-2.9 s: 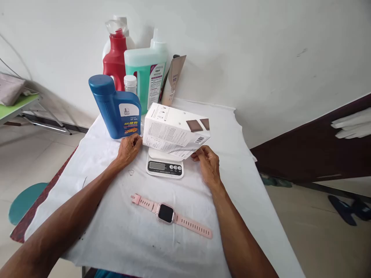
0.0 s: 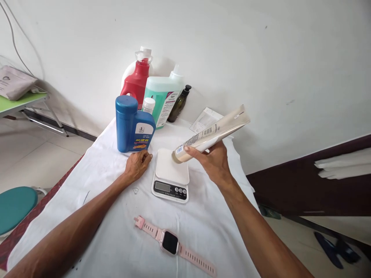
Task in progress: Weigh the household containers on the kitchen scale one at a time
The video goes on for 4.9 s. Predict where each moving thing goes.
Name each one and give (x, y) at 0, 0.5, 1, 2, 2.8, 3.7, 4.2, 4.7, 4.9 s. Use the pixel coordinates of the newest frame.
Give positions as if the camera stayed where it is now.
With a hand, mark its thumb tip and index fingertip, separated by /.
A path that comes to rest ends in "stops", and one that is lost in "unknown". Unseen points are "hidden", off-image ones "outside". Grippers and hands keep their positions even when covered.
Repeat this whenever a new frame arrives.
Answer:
beige squeeze tube: (210, 136) (196, 145) (193, 143) (193, 143) (192, 144) (246, 134) (243, 122) (244, 124) (241, 126)
right hand: (185, 145)/(197, 136) (176, 163)/(189, 148) (211, 171)/(200, 174) (200, 172)/(197, 175) (176, 159)/(190, 145) (221, 140)/(236, 142) (224, 130)/(235, 129) (218, 134)/(233, 134) (224, 136)/(241, 137)

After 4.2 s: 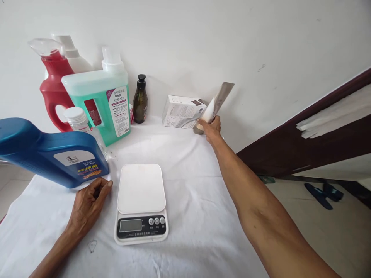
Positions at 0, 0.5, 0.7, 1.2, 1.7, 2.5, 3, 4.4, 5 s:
beige squeeze tube: (214, 107) (215, 111) (211, 114) stops
blue plastic bottle: (55, 156) (55, 156) (55, 156) (61, 161) (53, 172) (113, 174) (135, 179) (141, 171) (141, 171)
left hand: (111, 183)/(105, 196) (110, 183)/(104, 197) (108, 184)/(102, 197) (106, 187)/(103, 196) (110, 190)/(111, 197) (108, 193)/(103, 203) (107, 191)/(102, 203) (110, 192)/(101, 204) (107, 191)/(99, 203)
right hand: (197, 121)/(208, 117) (191, 127)/(208, 123) (196, 130)/(215, 125) (64, 173)/(84, 146) (40, 191)/(67, 165) (102, 197)/(131, 171) (132, 202)/(151, 173) (176, 199)/(177, 200) (174, 218)/(176, 185)

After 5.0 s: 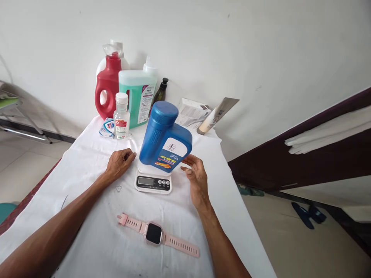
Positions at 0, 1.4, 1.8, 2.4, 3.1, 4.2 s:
blue plastic bottle: (165, 139) (210, 125) (212, 122) stops
small clear bottle with white cap: (121, 117) (121, 117) (121, 117) (120, 115) (151, 124) (157, 134)
left hand: (135, 154)/(127, 161) (136, 152)/(127, 160) (135, 152)/(128, 160) (130, 126)/(113, 112) (166, 138)/(154, 127) (140, 144)/(138, 148)
right hand: (185, 166)/(185, 155) (207, 128)/(218, 133) unknown

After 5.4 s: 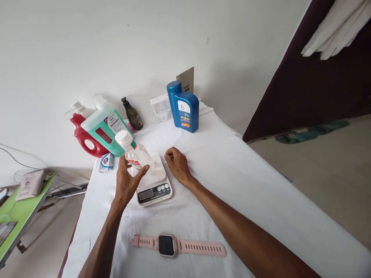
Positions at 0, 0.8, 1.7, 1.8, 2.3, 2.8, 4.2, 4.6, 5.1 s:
small clear bottle with white cap: (134, 153) (149, 117) (164, 110) stops
dark olive pump bottle: (132, 114) (132, 114) (132, 114) (132, 114) (139, 116) (133, 143) (137, 153) stops
left hand: (147, 165)/(135, 154) (161, 123)/(153, 122) (152, 107)/(137, 102) (139, 104)/(124, 100) (139, 106)/(135, 107) (132, 129)/(130, 127) (114, 173)/(119, 172) (110, 169)/(120, 171) (149, 164)/(136, 159)

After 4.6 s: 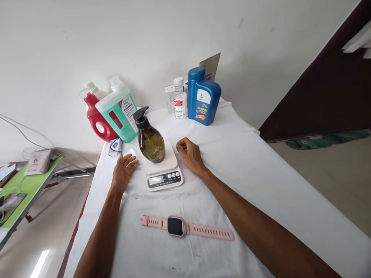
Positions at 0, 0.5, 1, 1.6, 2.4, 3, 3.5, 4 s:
dark olive pump bottle: (150, 138) (147, 139) (172, 107) (187, 105) stops
white and blue soap box: (115, 147) (115, 147) (115, 147) (115, 147) (114, 150) (159, 152) stops
left hand: (122, 152)/(130, 156) (163, 150)/(149, 145) (182, 117)/(171, 115) (197, 116)/(181, 112) (119, 152)/(110, 151) (160, 159)/(153, 147) (127, 151)/(133, 154) (133, 153)/(135, 155)
right hand: (178, 146)/(178, 147) (180, 142)/(179, 144) (192, 132)/(188, 139) (189, 136)/(187, 141) (186, 138)/(185, 144) (185, 138)/(185, 143) (184, 140)/(184, 144) (183, 142)/(184, 145)

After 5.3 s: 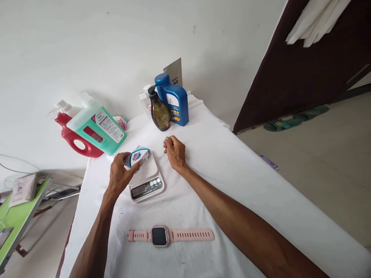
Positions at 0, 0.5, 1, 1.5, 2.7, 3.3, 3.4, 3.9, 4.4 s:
white and blue soap box: (138, 158) (175, 131) stops
large jug of green liquid: (97, 126) (97, 126) (97, 126) (98, 131) (111, 139) (111, 144) (110, 146) stops
left hand: (140, 161)/(133, 155) (175, 135)/(168, 128) (106, 127)/(89, 127) (88, 129)/(93, 138) (100, 142)/(99, 161) (97, 155)/(104, 170) (95, 155)/(102, 169) (78, 179)/(102, 173) (101, 175)/(115, 182)
right hand: (167, 136)/(167, 145) (181, 132)/(181, 135) (175, 132)/(175, 135) (173, 132)/(172, 135) (176, 131)/(175, 137) (174, 133)/(174, 141) (172, 138)/(171, 148) (167, 167)/(170, 183) (164, 169)/(171, 183)

